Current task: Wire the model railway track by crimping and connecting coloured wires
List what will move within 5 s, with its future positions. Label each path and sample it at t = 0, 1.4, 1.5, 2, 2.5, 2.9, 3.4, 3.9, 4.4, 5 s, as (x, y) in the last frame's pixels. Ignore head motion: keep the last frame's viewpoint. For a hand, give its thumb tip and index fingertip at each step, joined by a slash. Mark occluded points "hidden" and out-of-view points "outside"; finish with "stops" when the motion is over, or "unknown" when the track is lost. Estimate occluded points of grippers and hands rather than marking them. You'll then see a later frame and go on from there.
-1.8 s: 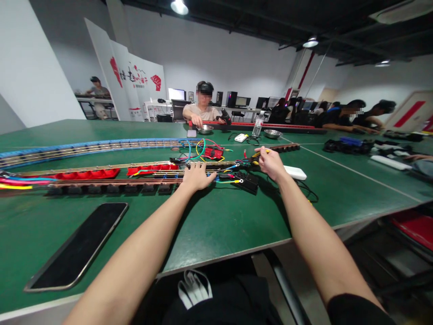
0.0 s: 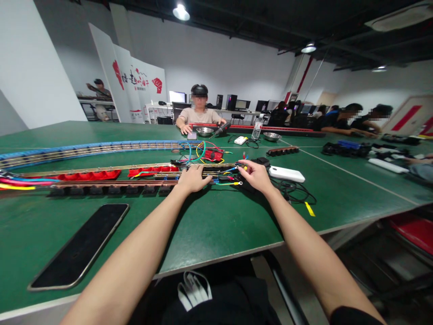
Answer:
yellow-handled pliers: (244, 168) (258, 161) (259, 160) (254, 157) (255, 159) (252, 161) (255, 160) (251, 160) (244, 167) (244, 167)
right hand: (240, 168)/(238, 164) (259, 153)/(257, 154) (259, 153)/(257, 154) (252, 150)/(249, 155) (257, 149)/(249, 155) (250, 155)/(246, 158) (255, 152)/(252, 151) (248, 157)/(243, 158) (240, 169)/(236, 171) (238, 166)/(236, 170)

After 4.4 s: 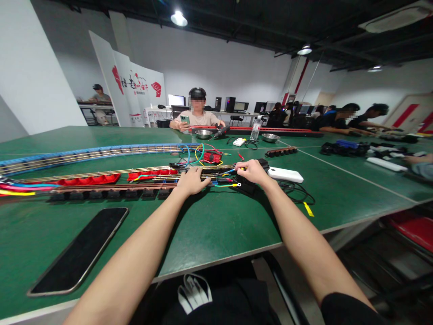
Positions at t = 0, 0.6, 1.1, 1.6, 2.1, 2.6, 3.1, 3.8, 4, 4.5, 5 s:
yellow-handled pliers: (242, 169) (242, 169) (243, 167) (251, 162) (254, 164) (251, 158) (241, 183) (236, 188) (235, 188) (224, 197) (225, 199)
left hand: (211, 179)/(203, 171) (211, 178)/(203, 170) (211, 178)/(204, 170) (211, 178)/(204, 170) (210, 178)/(204, 171) (211, 178)/(204, 171) (212, 177)/(208, 171) (205, 186)/(210, 175) stops
right hand: (239, 170)/(235, 173) (236, 167)/(234, 171) (237, 167)/(235, 170) (251, 151)/(247, 155) (261, 152)/(258, 156) (252, 151)/(251, 153) (247, 170)/(240, 174) (243, 182)/(237, 179) (241, 184)/(236, 177) (226, 206)/(215, 197) (218, 216)/(214, 210)

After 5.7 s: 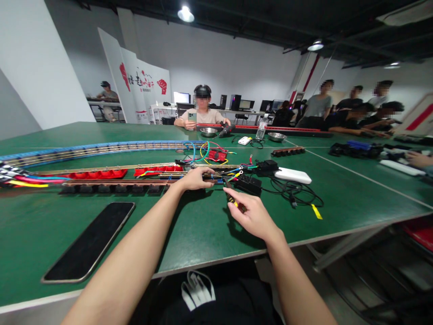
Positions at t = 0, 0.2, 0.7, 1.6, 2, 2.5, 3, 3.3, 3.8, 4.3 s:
yellow-handled pliers: (233, 200) (234, 196) (232, 197) (238, 189) (238, 189) (244, 189) (246, 186) (241, 187) (236, 190) (233, 197)
right hand: (230, 205)/(223, 190) (234, 198)/(226, 189) (236, 192)/(236, 192) (241, 190)/(236, 185) (242, 188)/(238, 180) (255, 185)/(249, 179) (256, 183)/(251, 176) (249, 185)/(245, 176) (236, 192)/(241, 176) (231, 199)/(229, 191)

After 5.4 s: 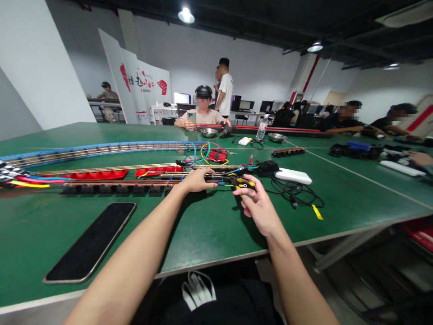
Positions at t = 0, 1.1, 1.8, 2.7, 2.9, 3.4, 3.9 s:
yellow-handled pliers: (242, 185) (234, 192) (232, 192) (241, 187) (243, 186) stops
right hand: (241, 196)/(244, 177) (228, 201)/(223, 202) (225, 206)/(220, 202) unknown

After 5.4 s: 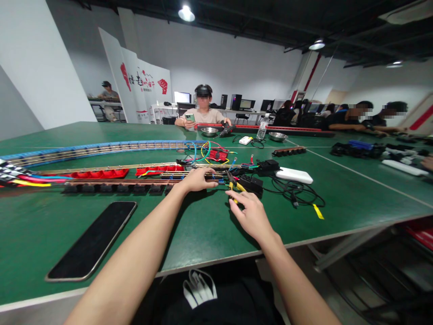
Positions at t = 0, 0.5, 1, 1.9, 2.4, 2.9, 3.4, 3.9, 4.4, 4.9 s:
yellow-handled pliers: (235, 190) (238, 190) (238, 189) (234, 189) (268, 159) (274, 168) (273, 169) (272, 167) (269, 167) (264, 163)
right hand: (232, 201)/(226, 193) (243, 191)/(238, 186) (243, 185)/(237, 191) (230, 183)/(232, 195) (276, 149)/(268, 155) (280, 159)/(271, 165) (277, 159)/(268, 166) (275, 158)/(267, 165) (276, 157)/(269, 159) (265, 161)/(265, 156)

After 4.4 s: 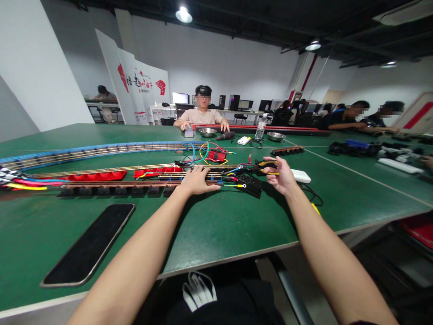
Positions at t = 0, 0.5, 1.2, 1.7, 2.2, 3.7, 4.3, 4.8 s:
yellow-handled pliers: (267, 167) (263, 163) (261, 166) (259, 167) (248, 173) (252, 169) (263, 167) (267, 168)
black connector block with wires: hidden hidden hidden hidden (258, 148) (264, 154) (268, 160) (268, 160)
right hand: (274, 156)/(267, 159) (263, 161)/(263, 156) (259, 165)/(258, 160) (260, 170)/(251, 164) (257, 177)/(240, 175) (247, 176)/(249, 165) (259, 167)/(266, 160) (264, 166)/(273, 163)

